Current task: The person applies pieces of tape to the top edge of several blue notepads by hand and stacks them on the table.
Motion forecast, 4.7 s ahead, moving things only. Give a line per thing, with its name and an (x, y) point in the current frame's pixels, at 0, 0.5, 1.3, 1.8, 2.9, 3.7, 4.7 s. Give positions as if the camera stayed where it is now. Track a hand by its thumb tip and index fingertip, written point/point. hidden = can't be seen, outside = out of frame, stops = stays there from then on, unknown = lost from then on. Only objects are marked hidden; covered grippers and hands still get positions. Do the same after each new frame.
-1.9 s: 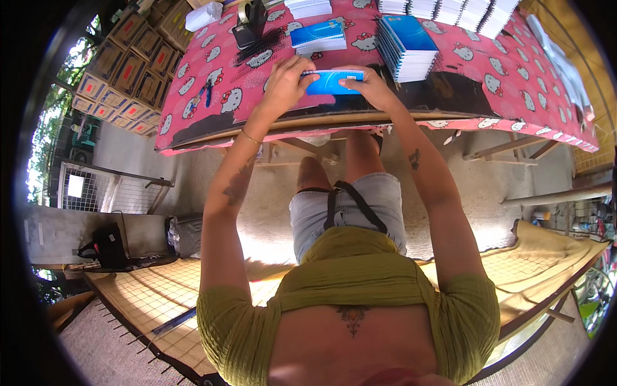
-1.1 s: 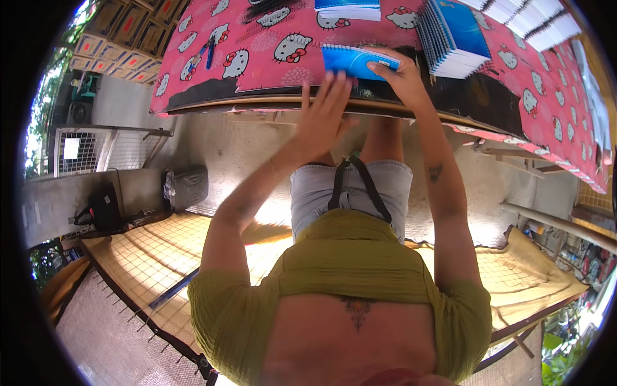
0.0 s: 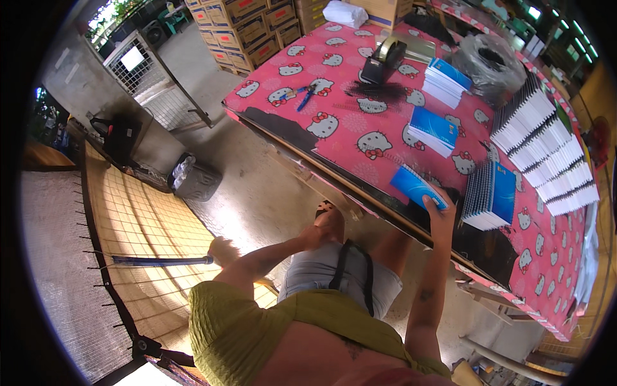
blue spiral notepad: (417, 188) (403, 186) (400, 185) (405, 188) (409, 188) (414, 192) (517, 184)
left hand: (332, 239)/(330, 236) (392, 169)/(392, 158) (399, 216)/(402, 175) (403, 181)/(410, 168) (413, 204)/(417, 160) (417, 190)/(421, 182) (491, 177)/(503, 178)
right hand: (426, 196)/(428, 186) (407, 194)/(408, 183) (401, 194)/(402, 182) (402, 191)/(401, 183) (402, 192)/(404, 177) (427, 197)/(428, 188) (498, 214)/(515, 200)

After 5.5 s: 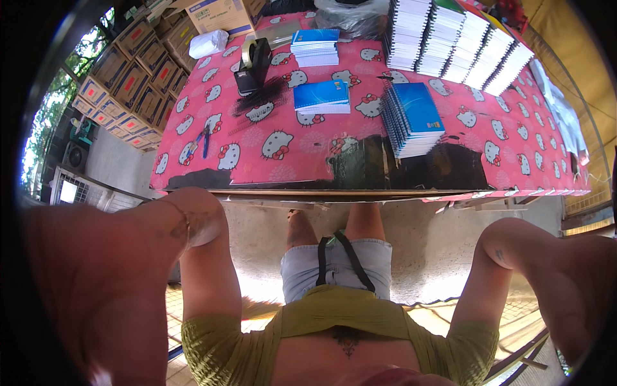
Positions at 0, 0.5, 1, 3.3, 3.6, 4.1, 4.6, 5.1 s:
blue spiral notepad: (321, 94) (321, 94) (321, 93) (334, 157) (336, 156) (330, 167) (340, 167) (333, 160)

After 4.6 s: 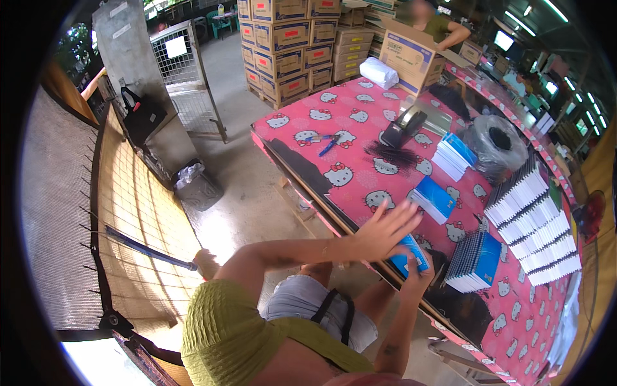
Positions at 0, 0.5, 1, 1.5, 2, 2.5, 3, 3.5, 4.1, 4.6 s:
blue spiral notepad: (408, 255) (408, 246) (410, 240) (402, 238) (407, 250) (404, 238) (406, 239) (407, 251) (402, 248) (475, 246)
left hand: (400, 259)/(413, 224) (396, 273)/(413, 239) (395, 274)/(408, 246) (401, 272)/(415, 239) (411, 246)/(415, 243) (400, 276)/(414, 245) (404, 275)/(419, 247) (412, 253)/(417, 249) (410, 252)/(421, 247) (466, 251)/(477, 239)
right hand: (414, 253)/(417, 247) (410, 252)/(413, 245) (409, 248)/(411, 242) (403, 250)/(408, 242) (404, 249)/(407, 242) (406, 250)/(409, 243) (406, 249)/(410, 240) (423, 261)/(426, 253) (421, 255)/(428, 257) (457, 274)/(477, 256)

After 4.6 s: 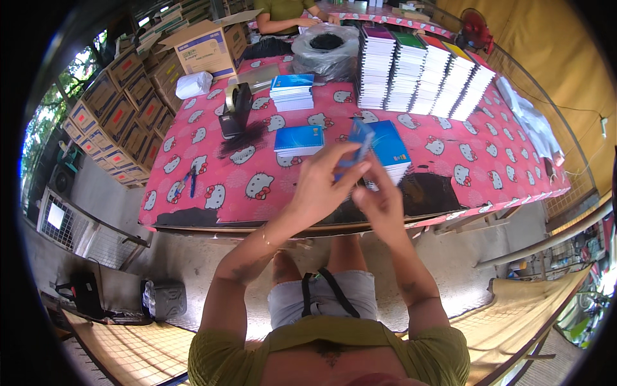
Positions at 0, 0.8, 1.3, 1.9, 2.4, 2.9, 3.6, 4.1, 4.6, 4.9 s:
blue spiral notepad: (356, 150) (401, 114) (382, 128) (383, 139) stops
left hand: (350, 161)/(351, 143) (395, 106)/(391, 85) (378, 120)/(368, 101) (380, 132)/(370, 116) (362, 116)/(359, 108) (377, 145)/(356, 132) (367, 144)/(350, 135) (366, 144)/(352, 142) (358, 140)/(362, 149) (366, 143)/(360, 151)
right hand: (360, 186)/(367, 154) (414, 103)/(409, 93) (394, 126)/(395, 121) (404, 135)/(409, 122) (375, 141)/(379, 128) (393, 134)/(396, 120) (398, 137)/(398, 127) (402, 131)/(397, 133) (409, 129)/(387, 139) (405, 130)/(389, 137)

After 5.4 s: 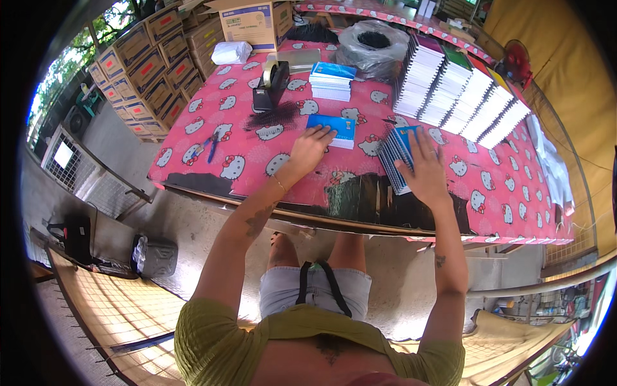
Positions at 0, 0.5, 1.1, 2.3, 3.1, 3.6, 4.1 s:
blue spiral notepad: (331, 127) (349, 183) (342, 182) (335, 184) (334, 187) (336, 195) (342, 201)
left hand: (326, 146)/(332, 133) (326, 149)/(331, 143) (304, 166)/(306, 162) (306, 170)/(306, 169) (317, 180)/(317, 169) (325, 187)/(327, 170) (330, 193)/(332, 184)
right hand: (399, 162)/(418, 130) (354, 186)/(368, 167) (344, 187)/(345, 177) (338, 190)/(337, 182) (342, 190)/(342, 181) (346, 196)/(345, 187) (350, 202)/(349, 191)

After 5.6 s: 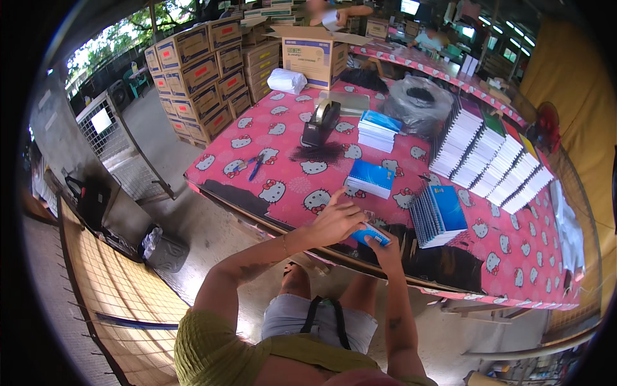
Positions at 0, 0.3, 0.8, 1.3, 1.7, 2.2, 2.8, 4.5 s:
blue spiral notepad: (366, 234) (363, 232) (368, 232) (362, 227) (362, 227) (357, 228) (361, 237) (443, 203)
left hand: (361, 235)/(363, 218) (363, 252)/(360, 219) (361, 234)/(367, 213) (368, 257)/(367, 224) (372, 249)/(370, 214) (375, 254)/(376, 220) (370, 236)/(372, 229) (399, 205)/(397, 185)
right hand: (367, 237)/(367, 229) (364, 239)/(365, 229) (367, 237)/(367, 229) (367, 235)/(367, 224) (363, 237)/(365, 224) (364, 237)/(364, 232) (377, 240)/(377, 232) (485, 222)/(472, 212)

